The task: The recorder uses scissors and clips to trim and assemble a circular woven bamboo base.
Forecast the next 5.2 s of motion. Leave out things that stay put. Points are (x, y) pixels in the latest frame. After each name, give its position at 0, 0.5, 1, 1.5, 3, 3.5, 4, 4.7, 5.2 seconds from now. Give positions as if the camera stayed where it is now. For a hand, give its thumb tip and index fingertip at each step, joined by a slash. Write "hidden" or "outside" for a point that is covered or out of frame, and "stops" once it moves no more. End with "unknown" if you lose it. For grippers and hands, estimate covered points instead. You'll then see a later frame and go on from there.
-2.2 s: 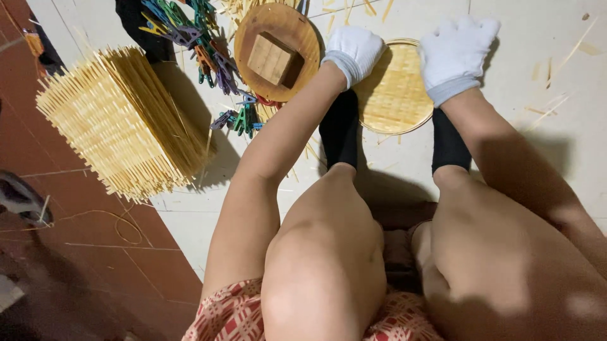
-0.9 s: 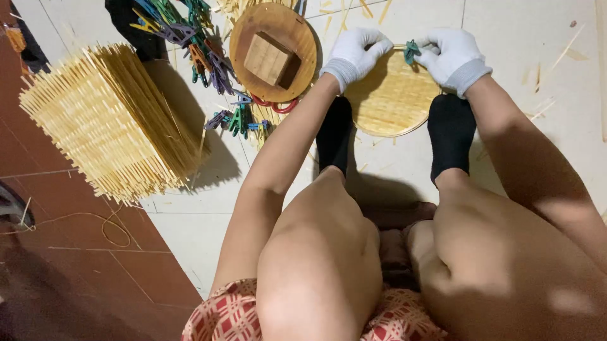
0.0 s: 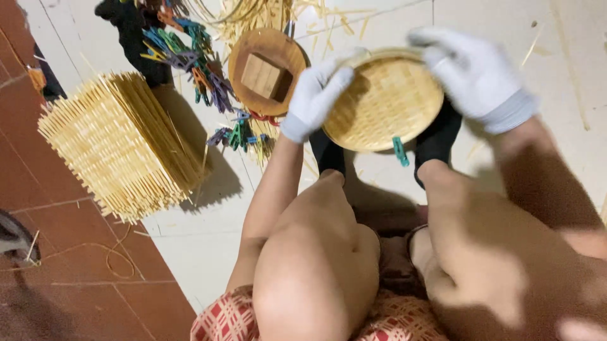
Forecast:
round woven bamboo tray: (383, 100) (392, 107) (386, 114) (376, 110) hidden hidden hidden hidden hidden
teal clothespin: (400, 152) (398, 148) (373, 164) (372, 162) hidden hidden hidden hidden hidden
woven bamboo mat: (109, 150) (109, 150) (109, 150) (109, 150) (73, 169) outside (392, 42) (377, 67) (380, 68)
wooden disc with block handle: (268, 73) (268, 73) (268, 73) (268, 73) (268, 73) (268, 73) (268, 73) (367, 77) (377, 75)
left hand: (350, 73)/(359, 54) (361, 101)/(370, 75) (344, 123)/(353, 83) (337, 86)/(347, 62) (155, 145)/(87, 143) (51, 164)/(15, 162) (291, 75)/(264, 38) (374, 103)/(378, 56) (378, 100)/(393, 54)
right hand: (427, 53)/(411, 37) (419, 72)/(405, 68) (440, 70)/(425, 65) (416, 66)/(397, 40) unknown

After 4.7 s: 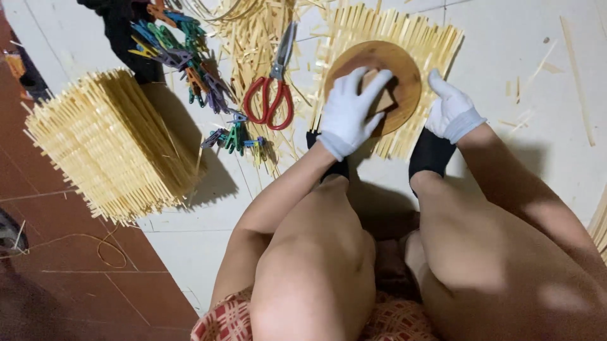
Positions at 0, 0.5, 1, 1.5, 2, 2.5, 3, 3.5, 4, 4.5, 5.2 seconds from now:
woven bamboo mat: (384, 81) (391, 81) (390, 89) (390, 89) (381, 84) (368, 81) (380, 70) (286, 85) (329, 62) (356, 62) (358, 62)
left hand: (380, 116)/(387, 71) (384, 113)/(401, 69) (385, 115)/(398, 72) (386, 114)/(399, 71) (386, 112)/(398, 69) (383, 108)/(397, 66) (352, 99)/(336, 62) (315, 73)/(317, 43) (354, 101)/(363, 71) (342, 101)/(367, 69) (347, 100)/(369, 71)
right hand: (427, 77)/(414, 75) (435, 75)/(416, 73) (433, 78)/(412, 78) (435, 77)/(413, 78) (435, 75)/(413, 74) (435, 73)/(414, 70) (441, 95)/(434, 91) (382, 94)/(353, 89) (387, 107)/(364, 77) (409, 76)/(414, 65) (411, 77)/(420, 64)

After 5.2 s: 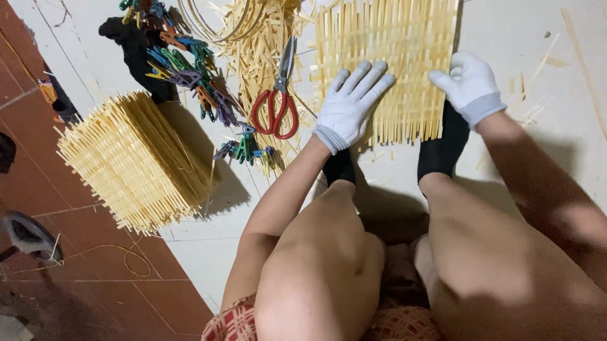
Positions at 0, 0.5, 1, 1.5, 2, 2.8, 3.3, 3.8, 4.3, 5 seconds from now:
woven bamboo mat: (384, 68) (378, 78) (377, 60) (380, 67) (382, 75) (383, 81) (363, 79) (367, 62) (386, 76) (386, 76)
thin bamboo hoop: hidden hidden hidden hidden hidden hidden hidden outside (334, 113) (372, 64)
left hand: (369, 104)/(391, 74) (387, 126)/(388, 78) (387, 132)/(386, 88) (388, 132)/(386, 90) (381, 104)/(387, 82) (350, 87)/(340, 70) (288, 57)/(285, 43) (182, 21)/(176, 4) (258, 140)/(272, 132) (319, 98)/(296, 61)
right hand: (434, 76)/(442, 62) (396, 132)/(399, 78) (389, 132)/(394, 82) (350, 49)/(356, 21) (414, 73)/(438, 50) (420, 81)/(430, 62) (386, 93)/(359, 79) (381, 91)/(362, 71) (398, 73)/(378, 70) (437, 68)/(440, 29)

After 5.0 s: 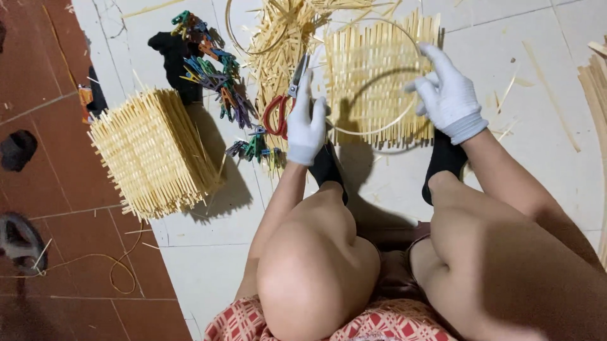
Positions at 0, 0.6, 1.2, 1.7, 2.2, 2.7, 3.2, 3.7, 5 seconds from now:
woven bamboo mat: (381, 81) (381, 81) (379, 87) (379, 95) (382, 120) stops
thin bamboo hoop: (368, 76) (382, 89) (382, 88) (383, 91) (384, 120) stops
left hand: (323, 101)/(306, 70) (339, 92)/(334, 78) (341, 91)/(335, 80) (342, 92)/(334, 73) (343, 119)/(343, 99) (342, 119)/(343, 99) (358, 90)/(363, 79) (366, 86)/(381, 72) (382, 87)/(386, 77)
right hand: (420, 80)/(421, 52) (426, 76)/(429, 64) (422, 79)/(425, 63) (425, 80)/(427, 67) (426, 117)/(426, 105) (422, 119)/(422, 105) (404, 94)/(405, 82) (407, 91)/(403, 82) (395, 74)/(398, 86)

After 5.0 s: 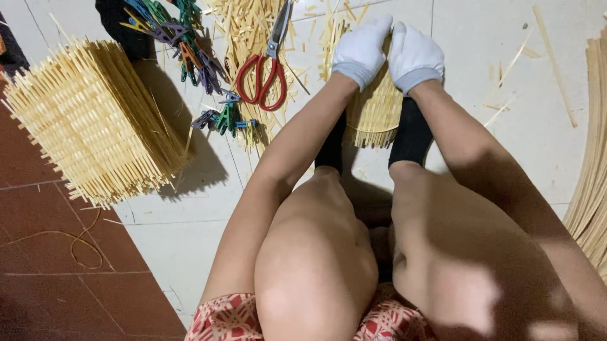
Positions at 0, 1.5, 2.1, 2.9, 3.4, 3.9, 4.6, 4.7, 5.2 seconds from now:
woven bamboo mat: (379, 85) (373, 95) (372, 88) (371, 100) (381, 97) (379, 77) (384, 95) (381, 92) (375, 100)
thin bamboo hoop: (379, 88) (373, 96) (372, 89) (371, 100) (381, 97) (382, 84) (383, 97) (381, 95) (375, 100)
left hand: (379, 42)/(385, 28) (355, 75)/(359, 45) (346, 54)/(349, 41) (336, 65)/(327, 57) (376, 136)/(377, 146) (354, 65)/(347, 73) (370, 50)/(370, 45) (368, 49)/(368, 43) (368, 50)/(367, 51)
right hand: (398, 27)/(399, 42) (373, 46)/(374, 45) (358, 38)/(361, 39) (350, 45)/(354, 28) (320, 78)/(340, 80) (421, 43)/(424, 51) (398, 49)/(390, 44) (392, 54)/(386, 44) (376, 49)/(379, 54)

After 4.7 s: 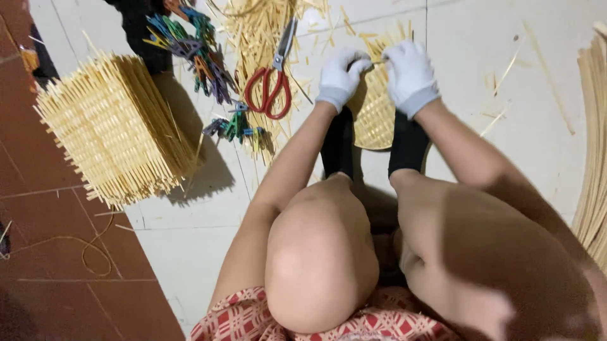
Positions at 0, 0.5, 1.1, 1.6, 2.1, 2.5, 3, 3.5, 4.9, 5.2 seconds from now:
woven bamboo mat: (379, 102) (374, 109) (378, 112) (382, 116) (383, 117) (383, 115) (415, 156) (415, 156) (391, 97) (397, 100)
thin bamboo hoop: (379, 104) (374, 109) (378, 112) (382, 116) (383, 117) (383, 115) (415, 156) (415, 156) (391, 97) (397, 100)
left hand: (367, 64)/(367, 60) (368, 65)/(367, 67) (347, 94)/(348, 83) (346, 91)/(347, 78) (349, 88)/(349, 93) (349, 81)/(347, 88) (260, 183)/(266, 173) (186, 198)/(197, 182) (353, 82)/(346, 78) (397, 104)/(384, 75)
right hand: (389, 68)/(383, 59) (374, 64)/(378, 69) (370, 65)/(381, 69) (374, 65)/(380, 69) (395, 68)/(399, 79) (395, 66)/(399, 74) (604, 161)/(603, 131) unknown

